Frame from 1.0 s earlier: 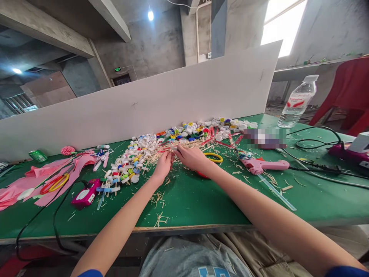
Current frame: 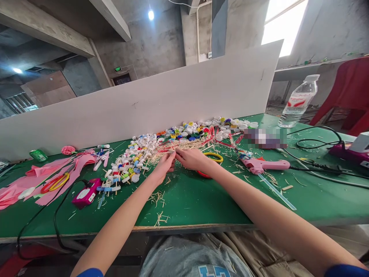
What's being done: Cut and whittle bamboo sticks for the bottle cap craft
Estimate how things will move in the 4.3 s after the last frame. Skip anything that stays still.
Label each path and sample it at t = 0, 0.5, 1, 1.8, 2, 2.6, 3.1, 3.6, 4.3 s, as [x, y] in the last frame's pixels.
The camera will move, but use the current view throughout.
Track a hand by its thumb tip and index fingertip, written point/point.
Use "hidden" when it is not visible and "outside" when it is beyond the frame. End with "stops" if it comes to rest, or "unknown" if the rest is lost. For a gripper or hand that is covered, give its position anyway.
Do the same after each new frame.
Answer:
right hand: [177, 155]/[179, 156] [175, 155]/[178, 153] [180, 148]/[186, 148] [175, 155]/[175, 150] [175, 155]/[176, 149] [181, 151]/[185, 153] [178, 146]/[184, 147] [174, 153]/[178, 153] [174, 154]/[177, 152]

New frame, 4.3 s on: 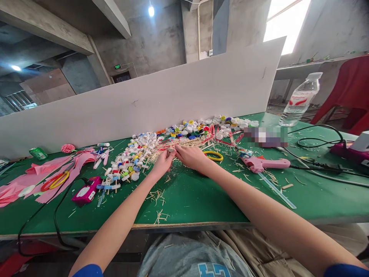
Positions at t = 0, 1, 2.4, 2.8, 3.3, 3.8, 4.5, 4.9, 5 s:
red utility knife: [175, 151] [182, 151] [175, 151] [175, 152] [174, 153] [173, 154] [185, 147] [174, 148] [174, 149]
right hand: [174, 153]/[177, 150] [181, 145]/[189, 148] [175, 152]/[180, 151] [176, 153]/[180, 154] [175, 154]/[180, 155] [174, 154]/[179, 157] [183, 142]/[190, 148] [174, 147]/[179, 148] [173, 149]/[178, 150]

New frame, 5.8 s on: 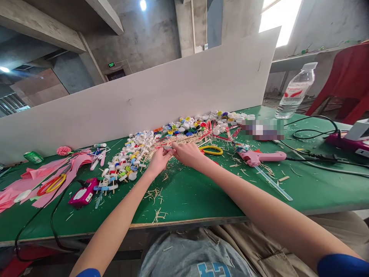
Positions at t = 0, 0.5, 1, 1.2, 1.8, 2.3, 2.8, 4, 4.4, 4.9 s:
red utility knife: [172, 148] [180, 144] [173, 148] [174, 148] [172, 149] [175, 149] [174, 147] [173, 150] [172, 150] [178, 145]
right hand: [172, 150]/[174, 148] [179, 140]/[186, 144] [171, 149]/[175, 148] [171, 148]/[175, 148] [174, 151]/[176, 150] [176, 149]/[181, 151] [173, 148]/[177, 147] [173, 152]/[176, 151] [174, 148]/[178, 147] [176, 145]/[184, 144]

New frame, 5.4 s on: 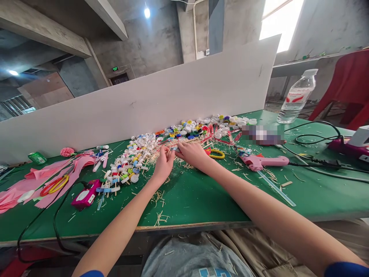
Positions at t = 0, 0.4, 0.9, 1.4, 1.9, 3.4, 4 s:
left hand: [175, 151]/[170, 154] [179, 155]/[179, 155] [171, 149]/[168, 152] [174, 148]/[172, 154] [177, 151]/[168, 160] [178, 151]/[175, 154] [177, 152]/[168, 161]

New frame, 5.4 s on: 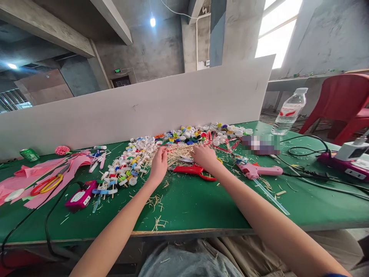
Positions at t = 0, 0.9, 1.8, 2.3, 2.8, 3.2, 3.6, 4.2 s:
red and yellow handled scissors: [196, 163] [196, 165] [190, 142] [182, 157] stops
left hand: [166, 151]/[168, 151] [163, 153]/[166, 152] [159, 150]/[161, 151] [161, 147]/[163, 153] [164, 149]/[167, 153] [165, 150]/[168, 154] [165, 150]/[168, 152] [165, 154]/[170, 152]
right hand: [192, 152]/[195, 153] [195, 168]/[201, 165] [181, 141]/[185, 149] [174, 161]/[186, 161] [174, 161]/[185, 162] [174, 160]/[184, 161] stops

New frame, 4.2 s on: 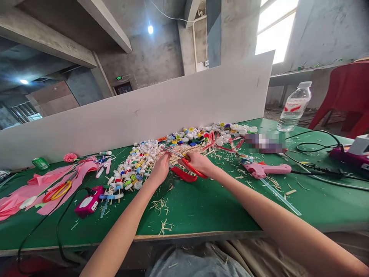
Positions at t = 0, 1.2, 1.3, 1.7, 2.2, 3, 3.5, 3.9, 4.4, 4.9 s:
red and yellow handled scissors: [184, 159] [179, 153] [179, 153] [180, 154] [183, 157] stops
thin bamboo stick: [169, 153] [170, 155] [170, 155] [171, 156] [168, 150] [166, 150] [168, 151] [166, 152] [167, 153] [160, 149]
left hand: [169, 157]/[173, 155] [175, 156]/[166, 158] [174, 156]/[166, 158] [173, 155]/[168, 155] [170, 155]/[169, 154] [166, 154]/[170, 155] [168, 156]/[172, 157] [166, 157]/[170, 158] [167, 157]/[171, 157] [159, 151]/[161, 150]

